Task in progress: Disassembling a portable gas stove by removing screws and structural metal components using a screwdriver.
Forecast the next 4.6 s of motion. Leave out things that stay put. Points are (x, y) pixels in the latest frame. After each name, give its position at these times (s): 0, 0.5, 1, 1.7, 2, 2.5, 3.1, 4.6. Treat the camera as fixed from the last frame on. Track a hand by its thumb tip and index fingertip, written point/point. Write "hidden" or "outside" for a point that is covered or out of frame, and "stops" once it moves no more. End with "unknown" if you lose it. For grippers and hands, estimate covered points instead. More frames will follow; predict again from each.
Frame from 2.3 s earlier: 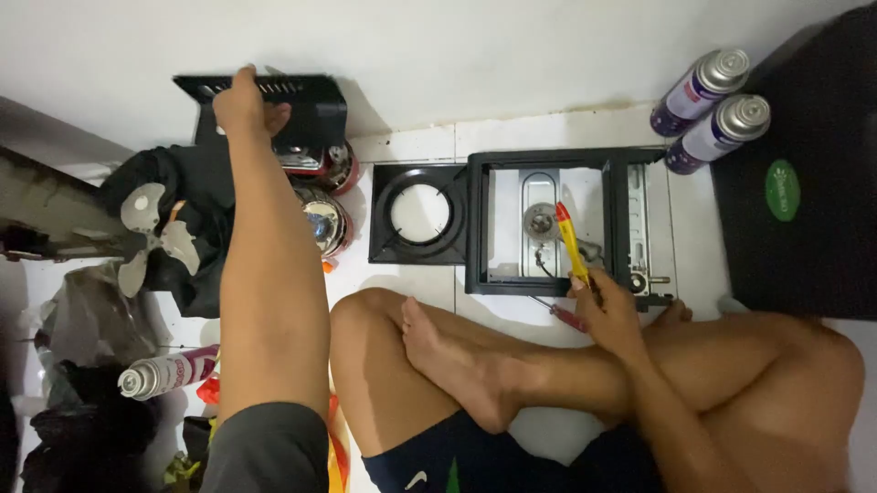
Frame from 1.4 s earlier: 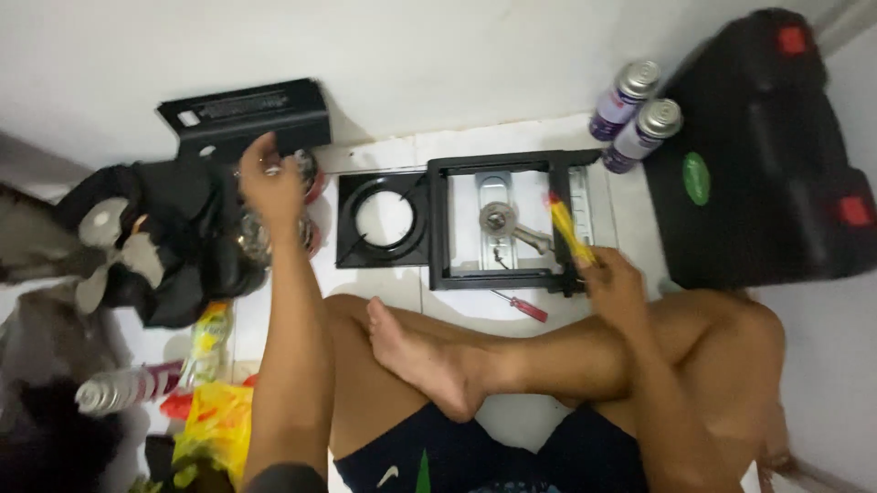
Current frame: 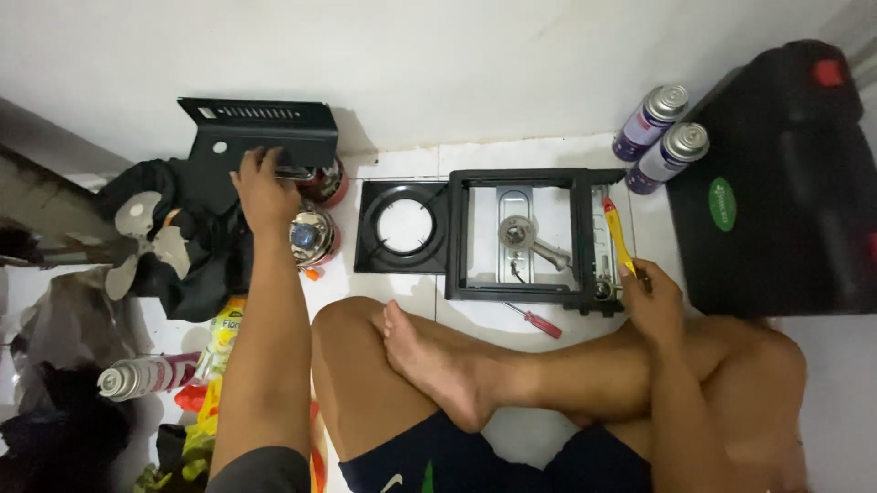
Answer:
black portable gas stove body: (529, 237) (529, 237) (526, 239) (538, 250) (522, 244) (521, 228) (519, 220) (513, 218)
left hand: (284, 183)/(280, 152) (421, 208)/(398, 170) (451, 262)/(443, 246) (491, 299)/(485, 273) (518, 314)/(510, 270) (522, 300)/(531, 279) (518, 288)/(528, 266) (516, 286)/(523, 267)
right hand: (626, 269)/(630, 267) (638, 269)/(646, 265) (647, 287)/(662, 272) (572, 352)/(572, 343) (587, 324)/(596, 334) (574, 309)/(579, 308) (573, 292)/(574, 295) (574, 293)/(576, 300)

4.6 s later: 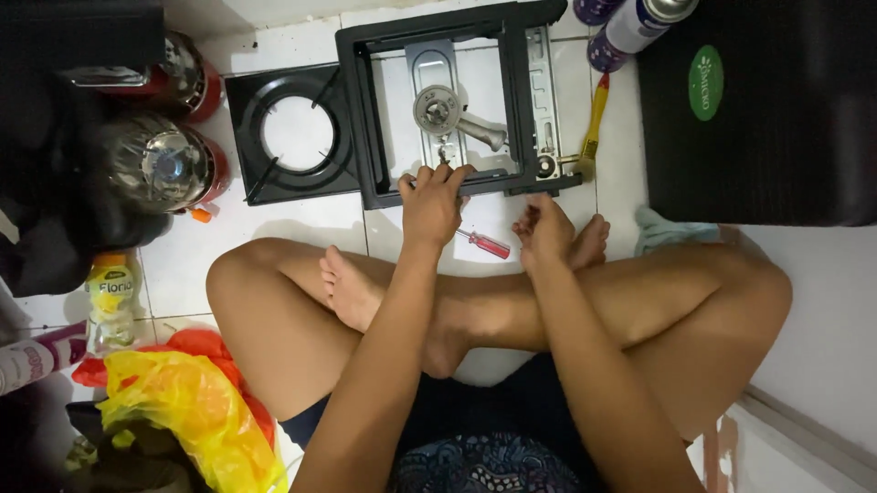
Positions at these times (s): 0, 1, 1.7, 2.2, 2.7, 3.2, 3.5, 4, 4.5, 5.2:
red-handled screwdriver: (480, 241) (474, 236) (484, 228) (486, 232) (469, 264) (470, 255) (552, 174) (540, 184) (570, 198) (655, 173)
black portable gas stove body: (449, 107) (454, 111) (451, 106) (450, 110) (458, 110) (458, 103) (458, 103) (461, 122) (463, 136) (483, 115)
left hand: (461, 197)/(468, 172) (460, 200)/(469, 171) (460, 199)/(460, 169) (458, 199)/(458, 171) (434, 183)/(446, 160) (416, 175)/(428, 168) (424, 186)/(441, 204) (447, 173)/(437, 196) (446, 183)/(404, 200) (396, 158)/(420, 154)
right hand: (529, 196)/(532, 203) (472, 241)/(475, 234) (489, 237)/(492, 232) (500, 250)/(501, 243) (481, 265)/(486, 249) (488, 253)/(487, 234) (555, 197)/(561, 178) (550, 215)/(551, 206) (560, 205)/(556, 194) (650, 178)/(618, 199)

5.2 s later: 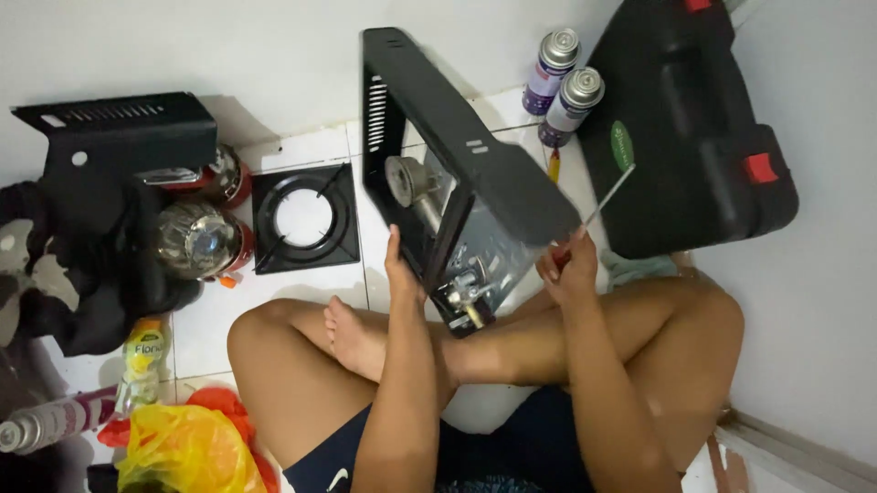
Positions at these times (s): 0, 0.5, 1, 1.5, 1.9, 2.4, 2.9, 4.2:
red-handled screwdriver: (591, 219) (568, 219) (560, 232) (540, 195) (501, 140) (475, 174) (524, 281) (472, 279)
black portable gas stove body: (452, 185) (488, 211) (491, 223) (473, 191) (457, 156) (440, 158) (451, 173) (464, 191)
left hand: (388, 222)/(411, 221) (416, 200)/(429, 205) (432, 211)/(435, 216) (409, 210)/(417, 205) (394, 225)/(404, 215) (396, 226)/(403, 203) (412, 238)/(418, 210) (434, 251)/(434, 266)
right hand: (590, 224)/(567, 243) (595, 254)/(522, 222) (517, 266)/(531, 217) (486, 219)/(515, 176) (459, 171)/(481, 143) (458, 196)/(468, 167) (533, 301)/(527, 282) (459, 282)/(470, 271)

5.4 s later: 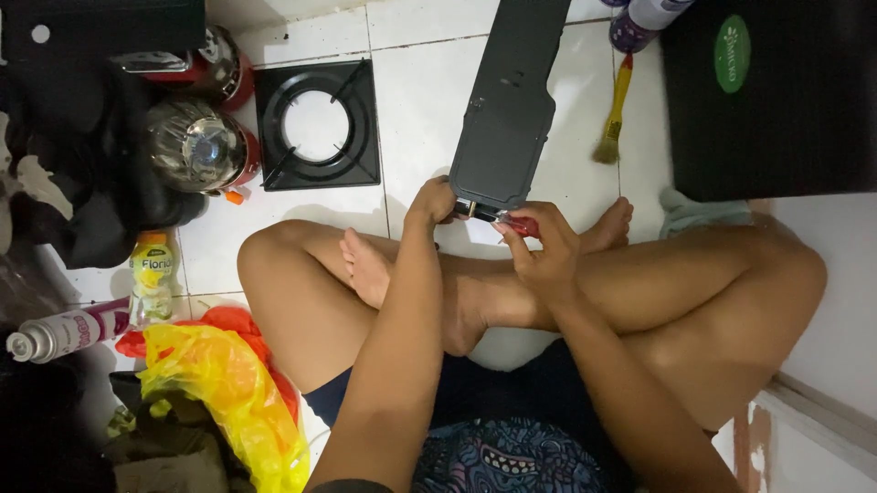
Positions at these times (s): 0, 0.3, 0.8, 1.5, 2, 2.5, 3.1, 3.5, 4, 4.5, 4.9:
red-handled screwdriver: (510, 223) (511, 221) (512, 221) (512, 223) (496, 224) (489, 216) stops
right hand: (497, 223)/(512, 213) (498, 221)/(513, 211) (500, 219)/(514, 212) (500, 221)/(515, 213) (479, 227)/(495, 215) (493, 210)/(493, 211) (489, 219)/(508, 212) (497, 218)/(502, 210) stops

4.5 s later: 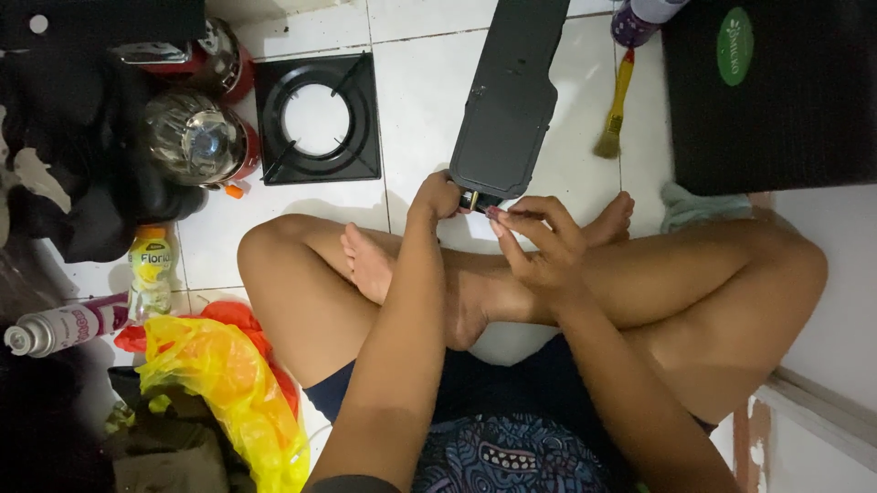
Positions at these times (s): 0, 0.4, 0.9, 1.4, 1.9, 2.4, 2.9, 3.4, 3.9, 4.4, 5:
red-handled screwdriver: (495, 212) (495, 211) (497, 221) (503, 218) (504, 218) (506, 221) (501, 222) (496, 216) (494, 213) (499, 230) (521, 213)
right hand: (494, 219)/(497, 214) (495, 216)/(499, 208) (498, 221)/(491, 215) (495, 224)/(503, 212) (500, 224)/(500, 208) (494, 226)/(510, 211) (500, 223)/(496, 209) (487, 222)/(500, 209) (487, 212)/(503, 207) (484, 238)/(486, 217) (518, 219)/(513, 202)

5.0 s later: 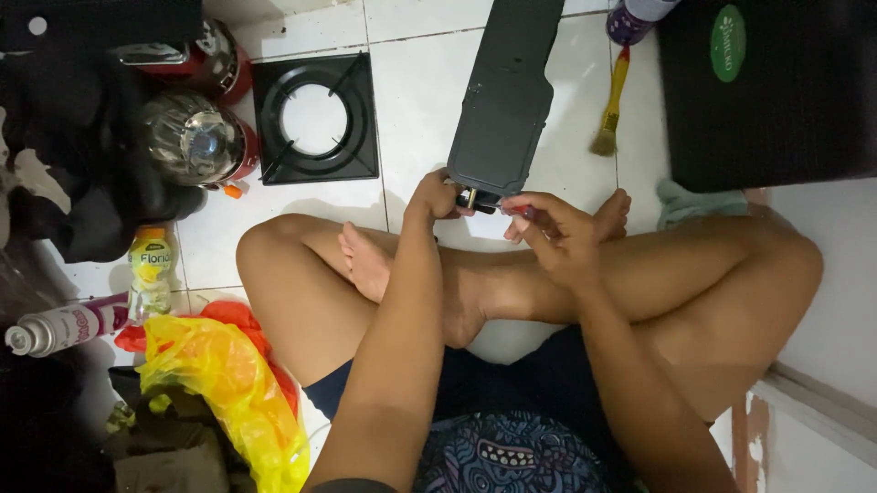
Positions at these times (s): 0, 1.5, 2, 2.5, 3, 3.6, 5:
right hand: (515, 217)/(510, 200) (509, 221)/(531, 206) (511, 216)/(512, 198) (504, 220)/(526, 207) (512, 219)/(510, 207) (490, 226)/(493, 210) (513, 219)/(518, 202)

